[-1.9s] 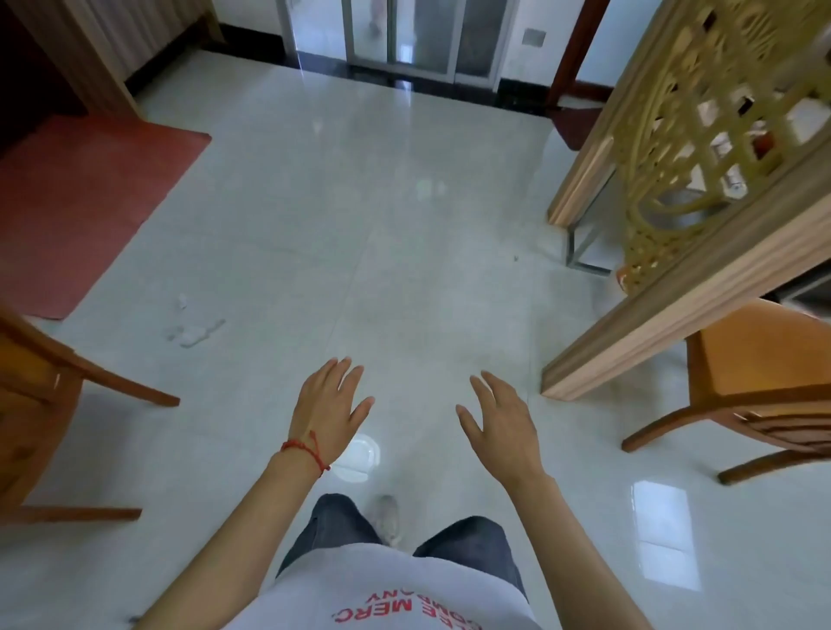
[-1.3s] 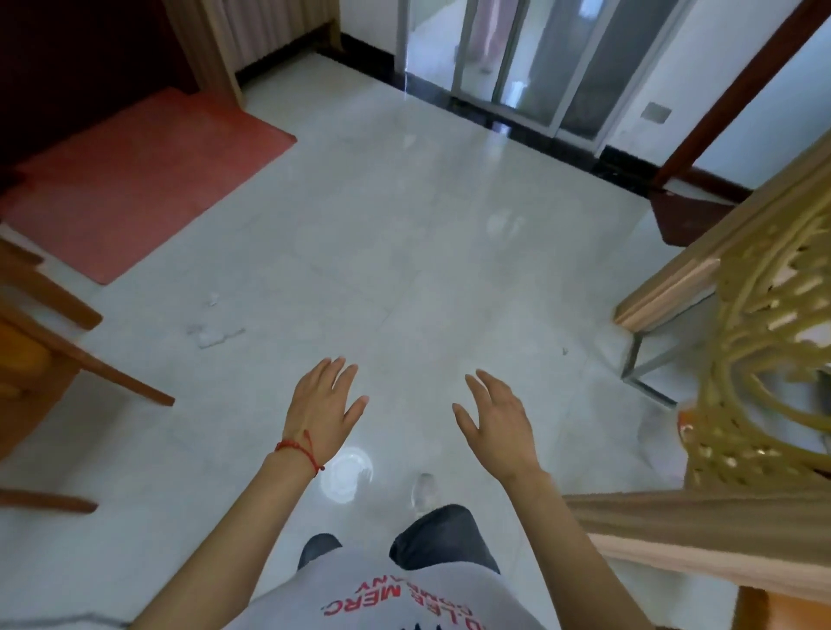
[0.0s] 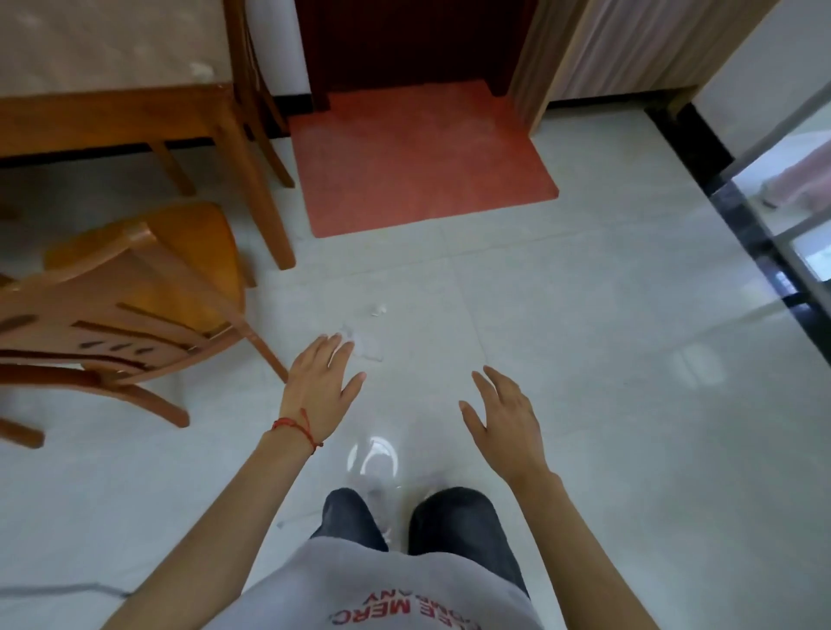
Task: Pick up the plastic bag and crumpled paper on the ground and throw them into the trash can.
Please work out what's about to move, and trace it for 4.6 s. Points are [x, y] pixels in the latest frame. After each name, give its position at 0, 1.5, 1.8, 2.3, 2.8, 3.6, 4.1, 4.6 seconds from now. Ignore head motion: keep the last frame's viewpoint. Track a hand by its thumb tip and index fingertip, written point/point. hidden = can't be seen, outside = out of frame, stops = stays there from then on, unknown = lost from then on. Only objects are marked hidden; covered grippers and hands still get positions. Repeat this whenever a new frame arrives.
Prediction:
clear plastic bag: [361, 344] [361, 344] [361, 344] [356, 345] [359, 350] [350, 339] [346, 328] [339, 308]
crumpled white paper: [377, 309] [377, 309] [377, 309] [377, 309] [378, 308] [382, 311] [387, 302] [388, 260]
left hand: [359, 372]/[341, 359] [345, 278]/[334, 283] [344, 308]/[334, 312] [352, 333]/[329, 340] [357, 335]/[352, 345] [348, 326]/[342, 335] [342, 312]/[335, 321] [333, 278]/[327, 294]
right hand: [464, 403]/[477, 378] [387, 260]/[391, 257] [380, 284]/[382, 280] [380, 304]/[380, 296] [377, 307]/[376, 298] [374, 309]/[374, 306] [377, 295]/[375, 292] [375, 249]/[374, 246]

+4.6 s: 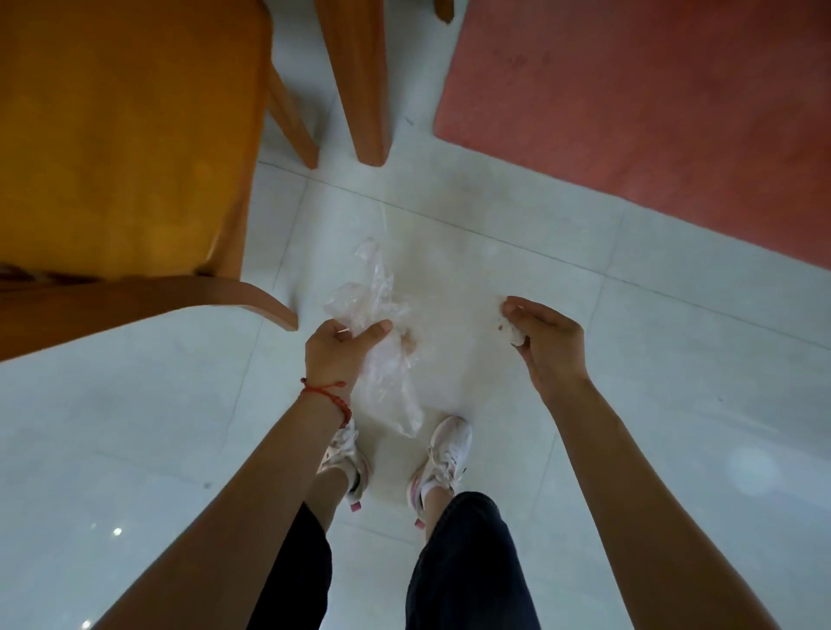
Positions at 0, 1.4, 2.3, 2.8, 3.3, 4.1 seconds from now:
left hand: [387, 317]/[364, 332] outside unknown

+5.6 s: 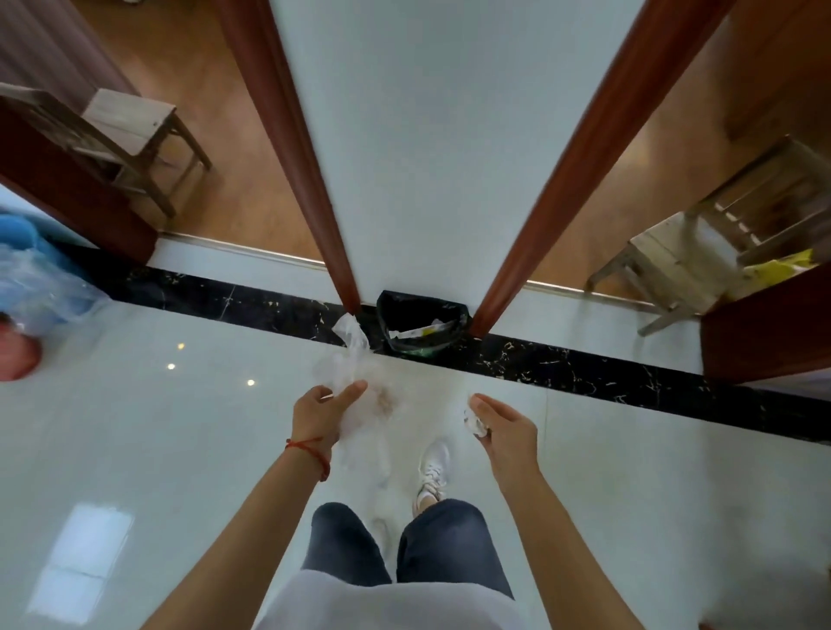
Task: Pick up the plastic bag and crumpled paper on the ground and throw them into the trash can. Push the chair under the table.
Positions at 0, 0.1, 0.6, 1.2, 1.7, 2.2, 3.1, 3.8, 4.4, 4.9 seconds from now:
clear plastic bag: [362, 403] [375, 383] [407, 322] [416, 300] hidden hidden hidden hidden hidden hidden
crumpled white paper: [474, 422] [480, 397] [483, 347] [484, 337] [467, 332] [432, 290] hidden hidden hidden hidden
left hand: [365, 376]/[351, 392] [376, 358]/[362, 379] [404, 309]/[387, 326] [413, 290]/[406, 308] [412, 306]/[400, 299] [395, 311]/[383, 302] [413, 294]/[399, 278] [496, 287]/[486, 270] [624, 483]/[652, 442] outside
right hand: [468, 400]/[472, 394] [473, 378]/[477, 373] [479, 332]/[481, 329] [482, 326]/[482, 325] [462, 320]/[462, 320] [431, 283]/[433, 300] [467, 302]/[483, 291] [544, 348]/[574, 343] [651, 619]/outside outside

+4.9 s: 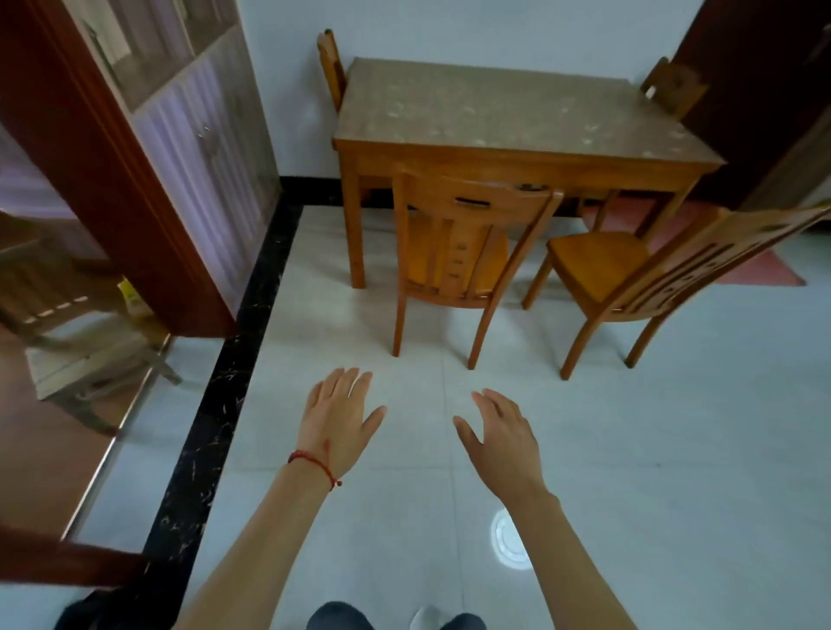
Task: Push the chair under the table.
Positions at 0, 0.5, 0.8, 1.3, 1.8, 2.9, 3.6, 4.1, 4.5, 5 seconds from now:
left hand: [384, 398]/[366, 363] [452, 314]/[440, 286] [447, 248]/[436, 227] [458, 206]/[444, 195] [451, 171]/[455, 174] [463, 178]/[464, 184] [471, 154]/[471, 168] [452, 142]/[454, 147] [450, 131]/[452, 134] [456, 117]/[455, 125]
right hand: [458, 413]/[474, 388] [511, 330]/[525, 316] [498, 261]/[511, 252] [507, 214]/[517, 210] [516, 183]/[510, 197] [519, 177]/[517, 181] [519, 161]/[521, 172] [501, 142]/[500, 155] [496, 129]/[496, 139] [497, 122]/[497, 134]

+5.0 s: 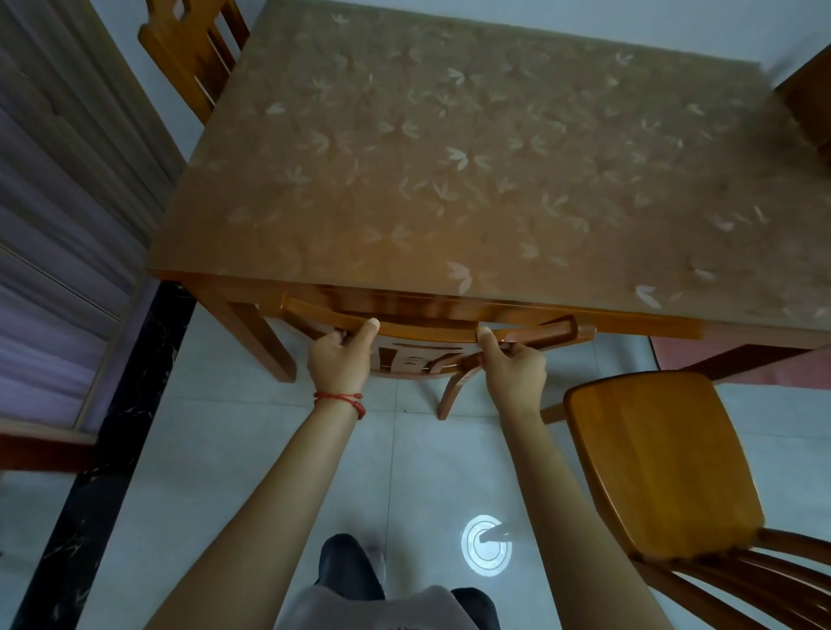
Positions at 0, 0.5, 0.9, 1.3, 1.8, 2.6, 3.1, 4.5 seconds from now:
wooden dining chair: [418, 346] [415, 331] [415, 341] [409, 323] stops
left hand: [376, 316]/[374, 334] [372, 303]/[370, 320] [373, 303]/[372, 326] [377, 357]/[361, 336] [493, 472]/[478, 425] outside outside outside
right hand: [484, 327]/[479, 353] [479, 313]/[476, 340] [478, 314]/[477, 343] [485, 365]/[498, 352] [571, 500]/[597, 477] outside outside outside

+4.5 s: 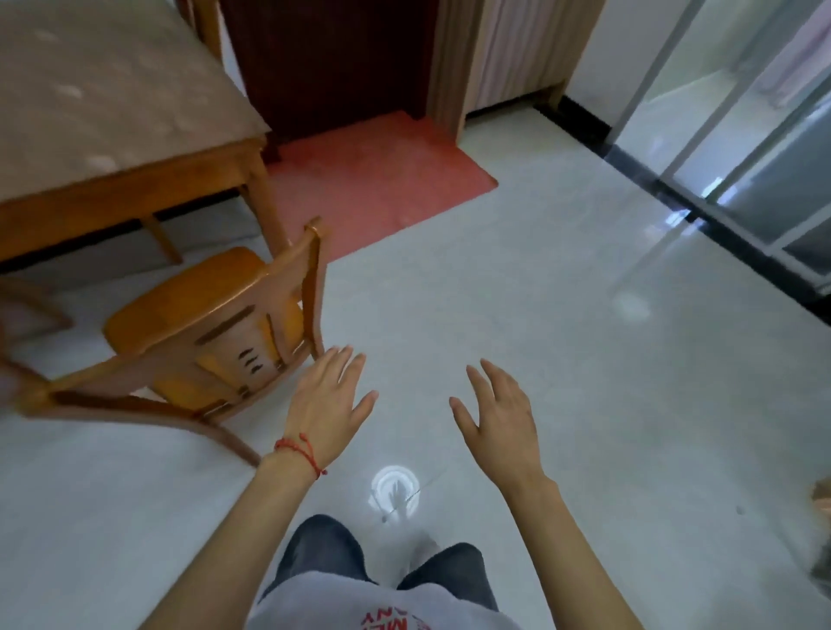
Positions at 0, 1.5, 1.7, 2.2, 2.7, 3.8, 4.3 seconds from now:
wooden dining chair: [214, 344] [235, 342] [235, 343] [221, 333] [190, 310] [157, 268] [160, 270]
left hand: [370, 395]/[354, 363] [156, 330]/[182, 352] [154, 330]/[177, 348] [118, 316]/[148, 338] [52, 264]/[73, 278] outside outside
right hand: [455, 397]/[470, 377] [242, 270]/[251, 285] [246, 270]/[252, 283] [219, 260]/[234, 282] [153, 217]/[169, 236] [61, 139]/[74, 159] [63, 139]/[78, 161]

